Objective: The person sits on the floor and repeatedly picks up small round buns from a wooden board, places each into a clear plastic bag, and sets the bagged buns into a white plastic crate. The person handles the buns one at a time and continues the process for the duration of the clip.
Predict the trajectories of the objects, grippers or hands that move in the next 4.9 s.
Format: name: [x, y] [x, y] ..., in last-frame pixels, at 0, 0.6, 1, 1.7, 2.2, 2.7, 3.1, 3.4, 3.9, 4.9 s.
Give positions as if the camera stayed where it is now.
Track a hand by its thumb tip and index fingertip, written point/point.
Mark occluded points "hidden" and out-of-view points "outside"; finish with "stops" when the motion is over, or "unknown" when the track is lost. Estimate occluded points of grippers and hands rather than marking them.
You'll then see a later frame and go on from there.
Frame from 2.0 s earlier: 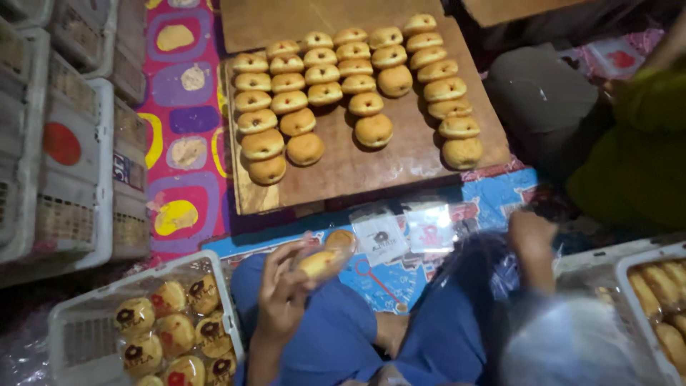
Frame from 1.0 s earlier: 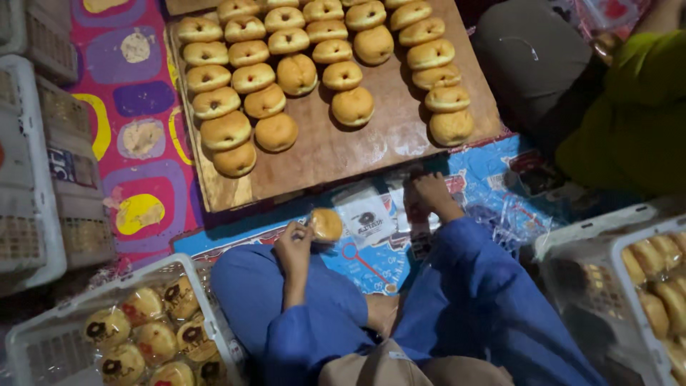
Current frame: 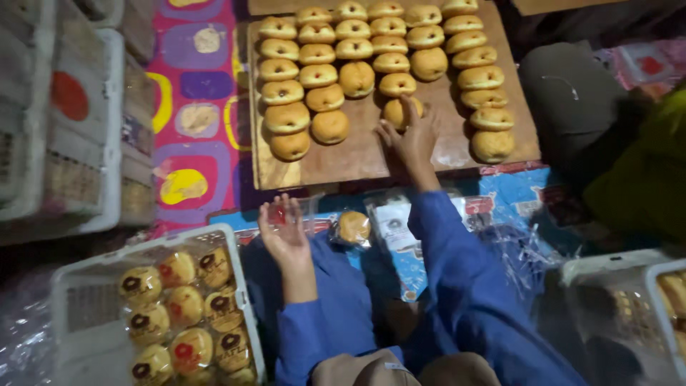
bagged round bun: hidden hidden hidden hidden hidden hidden hidden [385, 236] [487, 357] outside
bagged round bun: [353, 227] [353, 227] [353, 227] [353, 227] [353, 227] [353, 227] [371, 225] [389, 223] [532, 343] outside
round golden bun: [402, 112] [371, 234] [407, 245] [446, 349] [374, 313] [326, 275] [352, 226] [390, 215] [539, 326] outside
clear bag with red logo: [283, 217] [359, 222] [395, 237] [425, 327] [363, 310] [326, 275] [353, 227] [389, 217] [529, 326] outside
left hand: [270, 211]/[273, 208] [320, 220]/[335, 196] [370, 246]/[357, 214] [419, 315]/[414, 311] [350, 283]/[345, 277] [314, 279]/[306, 283] [345, 215]/[330, 213] [387, 225]/[377, 208] outside/[591, 315] [387, 248]/[384, 225]
right hand: [383, 130]/[401, 108] [369, 260]/[393, 208] [410, 257]/[419, 221] [427, 326]/[426, 315] [452, 259]/[446, 222] [348, 270]/[351, 284] [356, 223]/[381, 219] [387, 232]/[414, 210] [485, 371]/[518, 334] outside

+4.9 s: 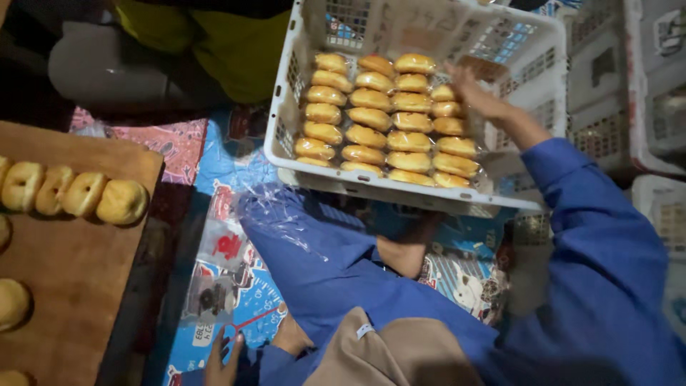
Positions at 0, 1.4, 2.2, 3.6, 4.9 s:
clear bag with brown logo: hidden hidden [171, 369] outside outside
left hand: [242, 334]/[220, 323] [246, 350]/[220, 340] outside outside outside
right hand: [457, 74]/[447, 62] [488, 83]/[465, 88] [249, 309]/[234, 311] outside outside/[179, 345]

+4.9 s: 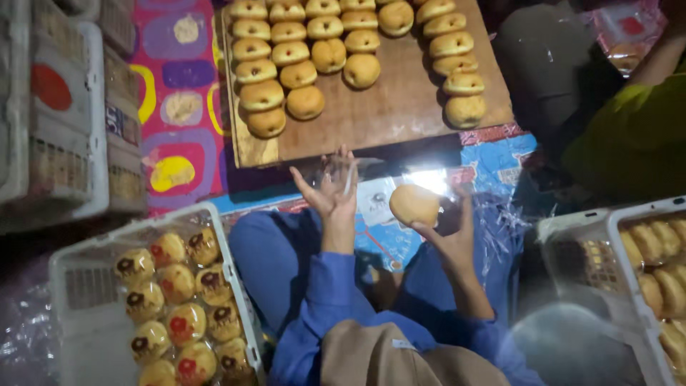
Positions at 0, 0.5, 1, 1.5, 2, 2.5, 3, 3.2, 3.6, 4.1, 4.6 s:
round golden bun: [414, 205] [361, 196] [410, 264] [434, 246] [397, 268] [341, 288] [313, 277] [291, 234] [315, 234] outside outside
clear bag with brown logo: [338, 174] [354, 185] [400, 250] [413, 231] [379, 253] [336, 283] [312, 273] [290, 233] [310, 236] outside outside
left hand: [292, 169]/[323, 161] [328, 182]/[336, 158] [387, 220]/[393, 213] [415, 254]/[410, 248] [370, 250]/[368, 243] [300, 242]/[306, 244] [280, 231]/[284, 236] [265, 230]/[262, 234] [299, 240]/[295, 243] [446, 236]/[447, 224] [345, 204]/[345, 200]
right hand: [412, 227]/[443, 186] [368, 218]/[395, 171] [416, 245]/[411, 212] [432, 243]/[428, 233] [472, 201]/[475, 194] [340, 251]/[346, 256] [320, 245]/[324, 246] [314, 220]/[313, 226] [327, 232]/[328, 227] outside outside

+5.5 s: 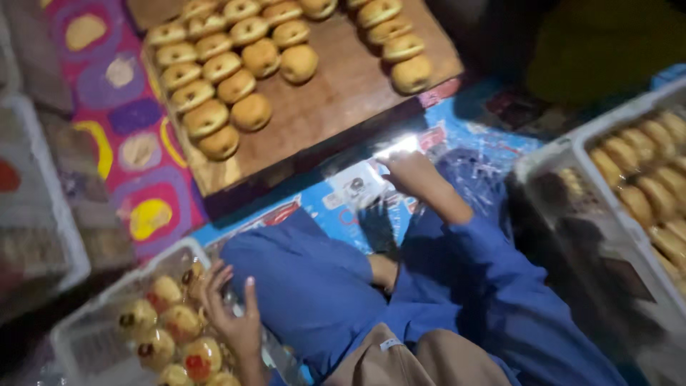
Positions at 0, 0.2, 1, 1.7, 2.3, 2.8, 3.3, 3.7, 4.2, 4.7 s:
round golden bun: [219, 143] [219, 143] [219, 143] [219, 143] [269, 173] [300, 217] [350, 248] [345, 227] [319, 272] [285, 250]
clear bag with brown logo: [358, 187] [358, 187] [345, 187] [276, 225] [237, 232] [295, 208] [348, 243] [346, 226] [320, 270] [286, 250]
left hand: [247, 281]/[230, 275] [209, 323]/[178, 322] [323, 221]/[284, 211] [248, 218]/[250, 213] [209, 247]/[221, 225] [275, 221]/[262, 193] [323, 226]/[319, 204] [355, 251]/[346, 249] [315, 286]/[307, 283] [270, 260]/[270, 266]
right hand: [381, 180]/[375, 162] [364, 176]/[359, 167] [347, 190]/[344, 189] [295, 233]/[285, 217] [264, 191]/[289, 136] [317, 240]/[310, 169] [359, 258]/[328, 236] [371, 239]/[363, 231] [418, 198]/[415, 191] [314, 247]/[322, 254]

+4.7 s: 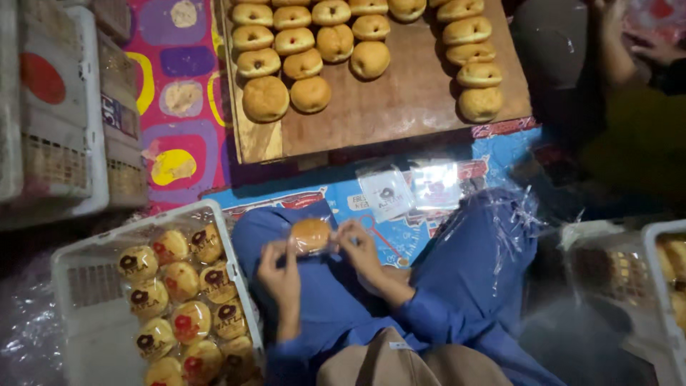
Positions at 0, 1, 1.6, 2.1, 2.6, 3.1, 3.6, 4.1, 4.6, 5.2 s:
round golden bun: [310, 236] [334, 200] stops
round golden bun: [265, 99] [265, 99] [255, 103] [344, 209] [369, 215] [372, 224] [358, 215] [404, 281] [410, 293] [412, 263]
clear bag with brown logo: [310, 236] [334, 200] stops
clear bag with brown logo: [386, 193] [386, 192] [231, 234] [306, 193] [354, 202] [358, 217] [354, 210] [405, 281] [410, 289] [412, 263]
left hand: [294, 241]/[292, 247] [426, 219]/[424, 202] [205, 244]/[214, 229] [264, 197]/[289, 177] [334, 211]/[323, 165] [346, 232]/[352, 177] [355, 222]/[349, 171] [402, 231]/[402, 225] [389, 267]/[385, 254] [396, 271]/[389, 278]
right hand: [338, 240]/[343, 250] [408, 214]/[405, 189] [250, 126]/[260, 90] [348, 233]/[378, 166] [368, 235]/[419, 174] [374, 243]/[404, 183] [392, 238]/[420, 195] [427, 239]/[421, 213] [410, 276]/[400, 256] [416, 280]/[410, 271]

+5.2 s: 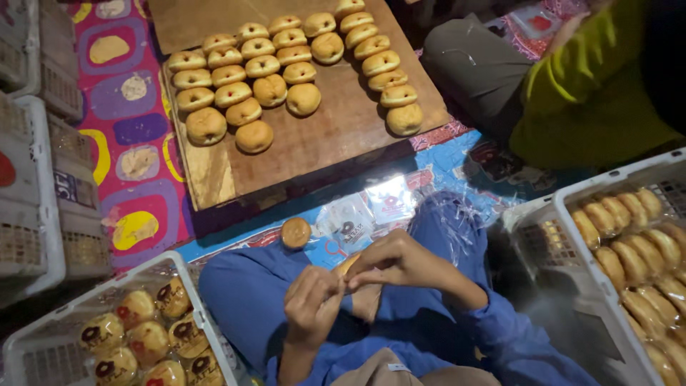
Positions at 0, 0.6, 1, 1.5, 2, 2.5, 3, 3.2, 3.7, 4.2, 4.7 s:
round golden bun: [348, 267] [333, 265] [286, 275] [270, 297] [269, 266] [293, 227] [298, 226] [298, 226] [298, 226] hidden hidden
round golden bun: [206, 125] [206, 125] [206, 125] [206, 125] [206, 125] [206, 125] [206, 125] [208, 129] [271, 195] [285, 245] [305, 240]
clear bag with brown logo: [348, 267] [333, 265] [286, 275] [270, 297] [269, 266] [293, 227] [298, 226] [298, 226] [298, 226] hidden hidden
clear bag with brown logo: hidden hidden hidden [350, 224] [350, 224] [342, 217] [273, 229] [176, 273] [231, 242] [273, 237] [303, 237]
left hand: [342, 281]/[335, 287] [327, 288]/[324, 278] [265, 269]/[264, 268] [243, 280]/[237, 284] [257, 276]/[254, 286] [331, 224]/[318, 213] [260, 228]/[263, 216] [158, 277]/[166, 261] [199, 255]/[217, 238] [253, 247]/[255, 215] [313, 244]/[308, 207]
right hand: [356, 283]/[351, 277] [360, 292]/[352, 283] [396, 241]/[387, 218] [280, 261]/[284, 267] [319, 250]/[321, 255] [355, 232]/[354, 229] [305, 260]/[289, 232] [213, 165]/[217, 135] [277, 212]/[277, 183] [302, 270]/[330, 193] [357, 253]/[392, 199]

